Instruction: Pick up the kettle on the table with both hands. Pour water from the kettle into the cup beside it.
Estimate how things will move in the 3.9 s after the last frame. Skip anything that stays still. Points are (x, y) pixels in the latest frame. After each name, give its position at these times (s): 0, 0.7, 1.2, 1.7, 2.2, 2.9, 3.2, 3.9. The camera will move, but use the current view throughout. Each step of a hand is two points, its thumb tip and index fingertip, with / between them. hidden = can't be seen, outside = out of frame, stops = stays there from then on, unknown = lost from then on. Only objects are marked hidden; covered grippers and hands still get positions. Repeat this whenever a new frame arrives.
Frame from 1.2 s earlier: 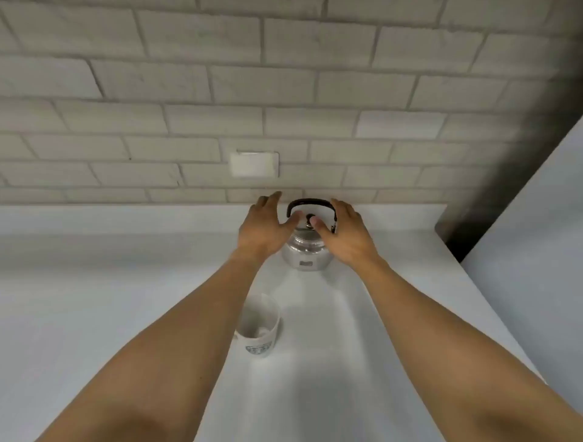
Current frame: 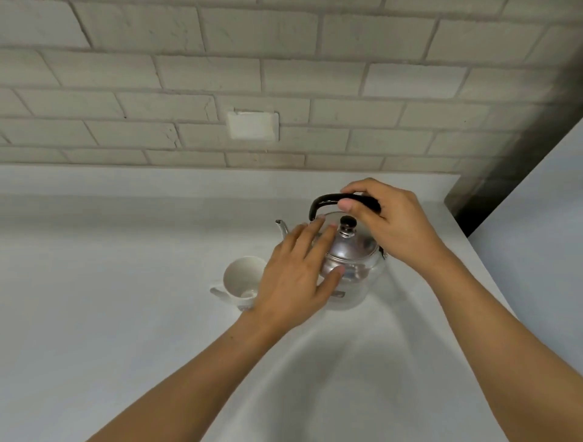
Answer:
silver kettle with black handle: (344, 259) (339, 285) (336, 274) (336, 271) (337, 267) (336, 262) stops
left hand: (340, 265)/(328, 227) (342, 286)/(317, 242) (330, 272)/(302, 235) (324, 270)/(300, 234) (324, 263)/(300, 227) (319, 260)/(296, 226) (320, 259)/(298, 227) (315, 253)/(303, 223)
right hand: (343, 199)/(340, 195) (306, 229)/(305, 217) (269, 233)/(270, 221) (252, 237)/(254, 226) (246, 236)/(253, 228) (239, 232)/(245, 220) (240, 233)/(251, 223) (233, 230)/(242, 216)

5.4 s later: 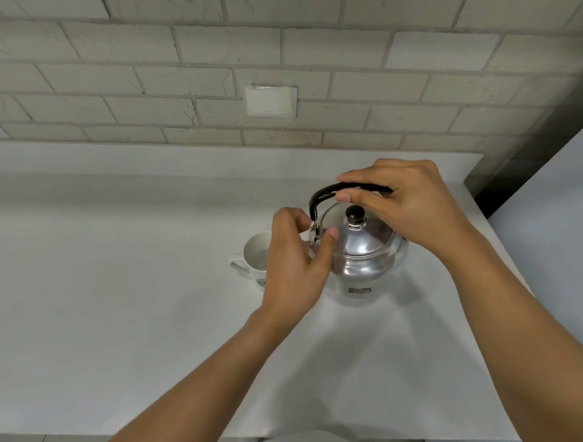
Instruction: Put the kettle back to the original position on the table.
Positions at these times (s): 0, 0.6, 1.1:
silver kettle with black handle: (358, 250) (345, 202) (326, 186)
left hand: (333, 228)/(315, 219) (317, 159)/(317, 156) (304, 155)/(306, 154)
right hand: (342, 192)/(339, 175) (373, 167)/(376, 152) (352, 162)/(349, 160)

